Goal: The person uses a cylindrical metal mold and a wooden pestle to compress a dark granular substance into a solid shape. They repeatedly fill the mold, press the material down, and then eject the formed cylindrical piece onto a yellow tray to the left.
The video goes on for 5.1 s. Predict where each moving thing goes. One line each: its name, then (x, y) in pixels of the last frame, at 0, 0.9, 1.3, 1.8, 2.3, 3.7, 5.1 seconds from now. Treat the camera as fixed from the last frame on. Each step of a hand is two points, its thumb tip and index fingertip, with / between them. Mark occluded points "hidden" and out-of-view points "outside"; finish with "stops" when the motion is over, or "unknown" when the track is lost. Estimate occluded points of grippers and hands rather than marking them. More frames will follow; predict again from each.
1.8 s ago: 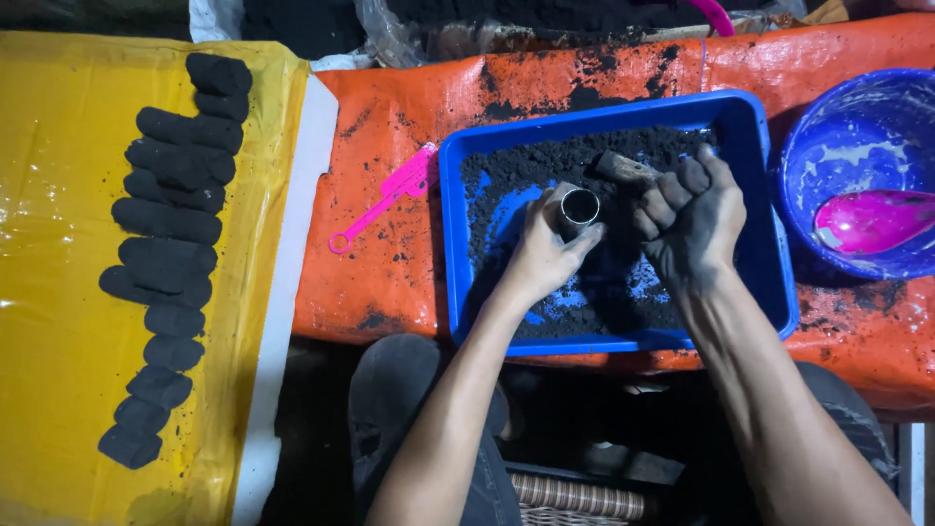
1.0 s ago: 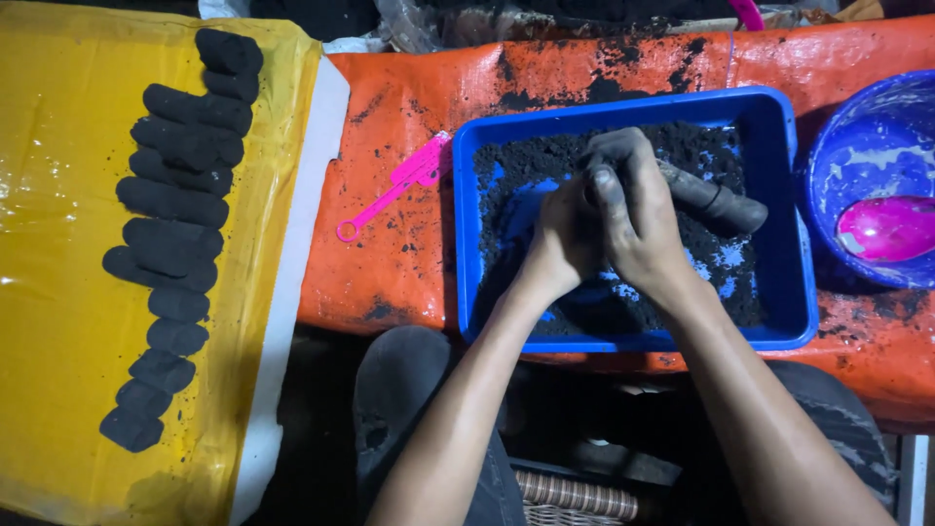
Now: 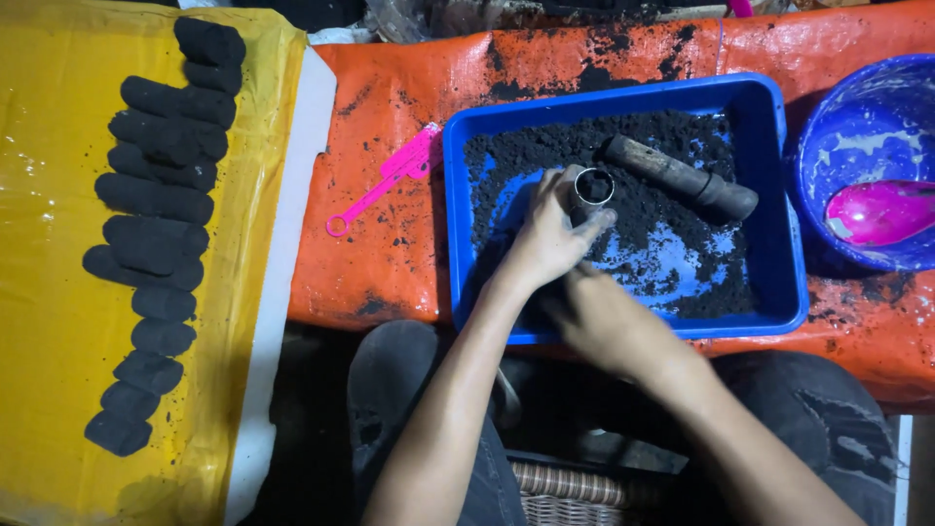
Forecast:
left hand: (605, 217)/(588, 178) (603, 220)/(593, 186) (603, 219)/(594, 189) (603, 218)/(594, 186) (603, 217)/(593, 186) (612, 212)/(605, 178) (612, 205)/(607, 178)
right hand: (548, 306)/(558, 287) (496, 328)/(504, 279) (497, 352)/(496, 317) (495, 344)/(499, 324) (523, 307)/(537, 312) (637, 135)/(671, 110) (598, 198)/(603, 168)

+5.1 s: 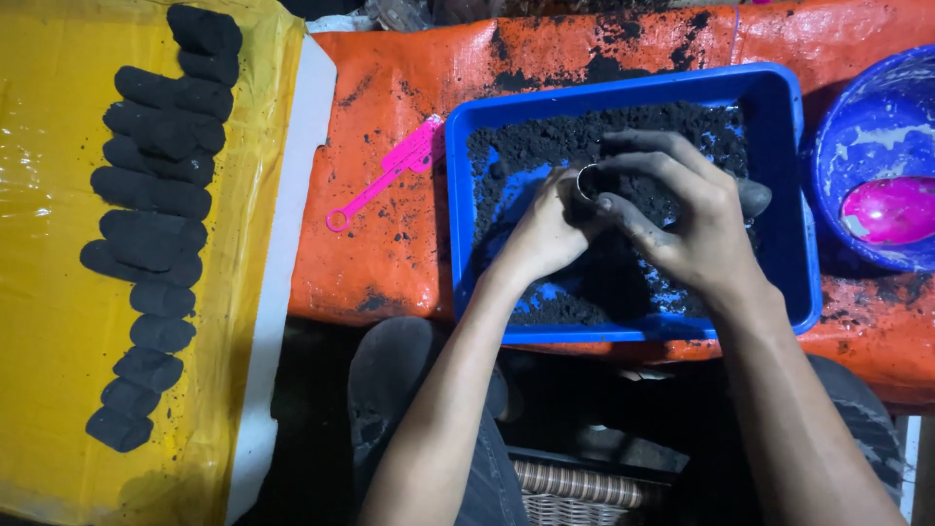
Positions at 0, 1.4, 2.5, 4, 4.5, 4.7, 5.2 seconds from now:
wooden pestle: (692, 172) (692, 172) (692, 172) (692, 172) (697, 171) (702, 154) (728, 119)
left hand: (617, 204)/(613, 176) (602, 219)/(602, 201) (615, 220)/(598, 205) (624, 199)/(609, 187) (632, 202)/(617, 187) (628, 202)/(612, 186) (626, 200)/(611, 176)
right hand: (603, 199)/(609, 168) (629, 229)/(607, 213) (640, 217)/(612, 216) (682, 192)/(656, 139) (717, 211)/(719, 153) (708, 190)/(737, 133) (934, 33)/(820, 51)

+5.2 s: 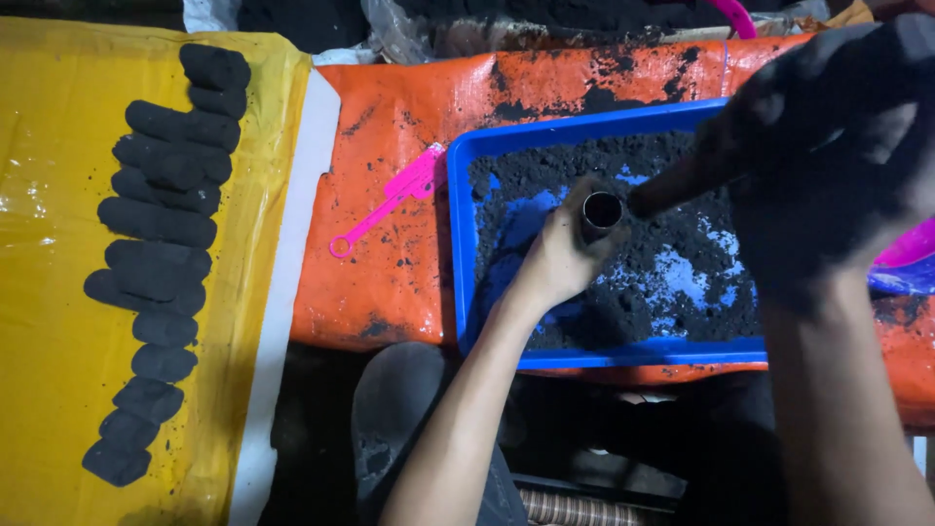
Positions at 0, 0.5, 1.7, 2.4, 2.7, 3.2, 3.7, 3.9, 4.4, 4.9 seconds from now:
wooden pestle: (723, 158) (675, 173) (623, 196) (623, 202) (593, 194) (602, 176) (597, 178) (584, 193) (597, 175) (604, 170)
left hand: (626, 228)/(610, 204) (630, 232)/(614, 219) (606, 227)/(601, 232) (632, 228)/(615, 224) (625, 222)/(598, 232) (616, 223)/(597, 236) (621, 223)/(597, 237) (604, 227)/(591, 231) (613, 221)/(604, 228) (609, 223)/(593, 242)
right hand: (913, 86)/(808, 95) (768, 125)/(705, 192) (601, 173)/(579, 205) (634, 176)/(601, 192) (588, 173)/(563, 200) (590, 156)/(586, 187) (606, 149)/(573, 179) (595, 156)/(556, 183) (591, 156)/(576, 196) (603, 148)/(580, 189)

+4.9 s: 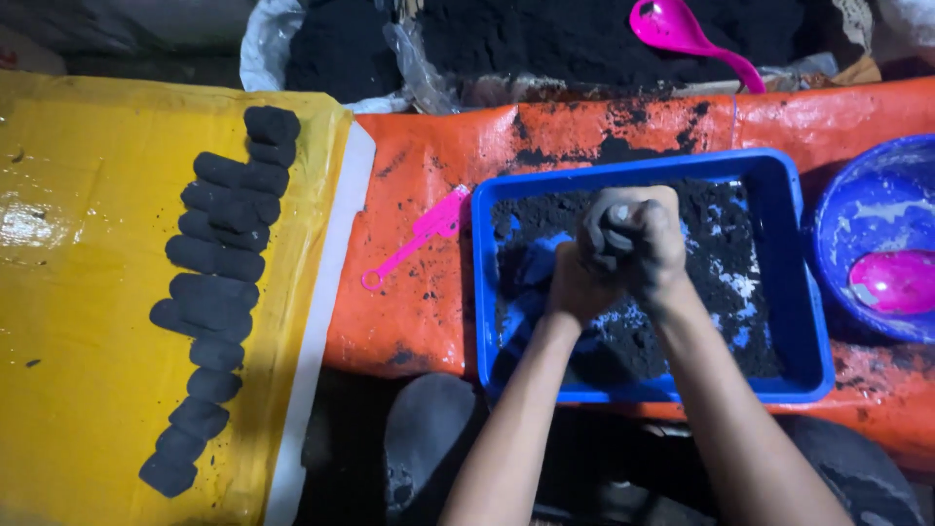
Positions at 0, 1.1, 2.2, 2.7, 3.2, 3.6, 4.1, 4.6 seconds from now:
cylindrical metal mold: hidden hidden (632, 273) (647, 275) (660, 262) stops
wooden pestle: (614, 231) (610, 232) (729, 276) (750, 282) (764, 272) stops
left hand: (623, 265)/(607, 282) (621, 259)/(613, 272) (588, 269)/(587, 247) (603, 275)/(597, 248) (598, 271)/(593, 241) (606, 274)/(605, 246) (612, 270)/(609, 239) (598, 262)/(620, 249)
right hand: (612, 215)/(592, 247) (600, 211)/(593, 233) (853, 259)/(781, 281) (894, 261)/(816, 278) (932, 254)/(833, 271) (927, 256)/(836, 271) (919, 247)/(841, 266) (921, 259)/(830, 270)

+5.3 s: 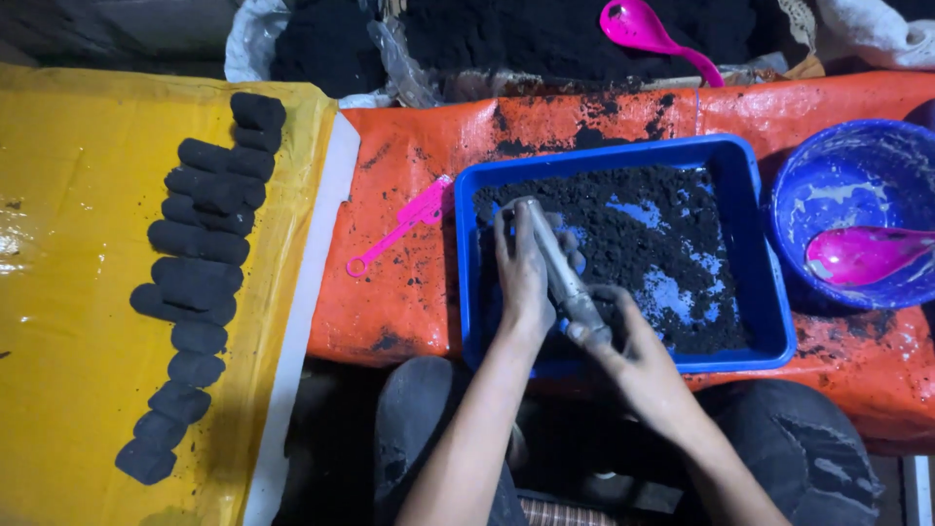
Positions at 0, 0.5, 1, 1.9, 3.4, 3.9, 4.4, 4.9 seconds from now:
cylindrical metal mold: (546, 251) (587, 287) (558, 272) (563, 277) (553, 232) (575, 245) (584, 246) (594, 252)
wooden pestle: (581, 311) (628, 308) (650, 299) (665, 293) (673, 221) stops
left hand: (524, 206)/(531, 206) (571, 301)/(603, 275) (553, 291)/(571, 269) (536, 281)/(552, 287) (580, 242)/(565, 231) (604, 259)/(593, 240) (595, 267)/(599, 243) (604, 265)/(605, 242)
right hand: (577, 331)/(578, 295) (632, 329)/(643, 277) (682, 332)/(673, 295) (693, 324)/(664, 274) (612, 267)/(609, 253) (617, 238)/(619, 223) (593, 265)/(587, 241) (606, 276)/(588, 261)

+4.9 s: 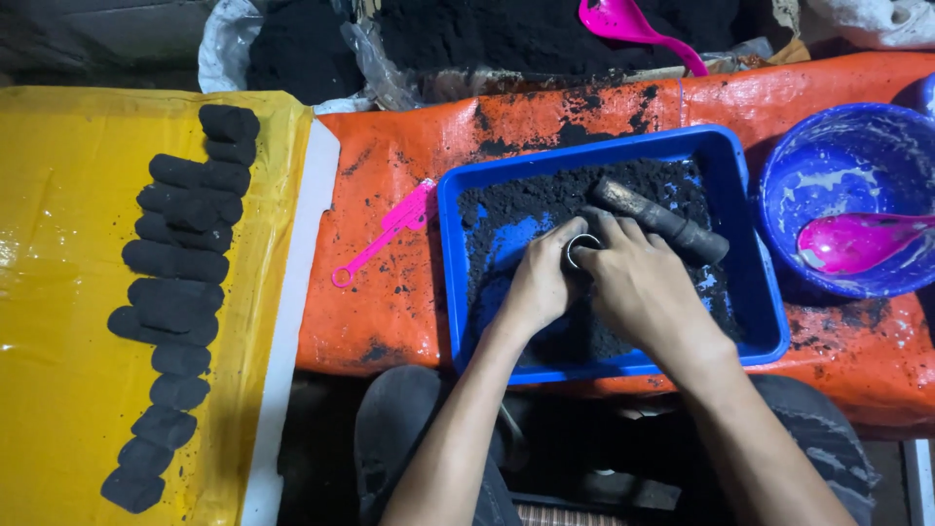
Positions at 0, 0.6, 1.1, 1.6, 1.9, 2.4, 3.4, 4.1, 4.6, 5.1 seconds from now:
cylindrical metal mold: (581, 254) (563, 246) (563, 246) (556, 248) (559, 247) (558, 250) (559, 255) (564, 253) (627, 234) (599, 223)
wooden pestle: (660, 219) (656, 219) (669, 195) (579, 218) (557, 216) (559, 226) (564, 235) (578, 226) (722, 216) (693, 231)
left hand: (592, 267)/(593, 244) (603, 244)/(580, 253) (599, 246)/(582, 249) (602, 240)/(592, 231) (591, 247)/(581, 241) (581, 254)/(582, 268) (591, 247)/(581, 257) (592, 252)/(580, 240) (551, 233)/(539, 240) (556, 222)/(552, 206)
right hand: (595, 279)/(576, 264) (668, 250)/(686, 206) (750, 156)/(712, 150) (582, 201)/(557, 221) (548, 185)/(539, 208) (559, 210)/(542, 224) (560, 213)/(540, 219) (575, 201)/(576, 225) (840, 166)/(795, 198) (807, 227)/(755, 253)

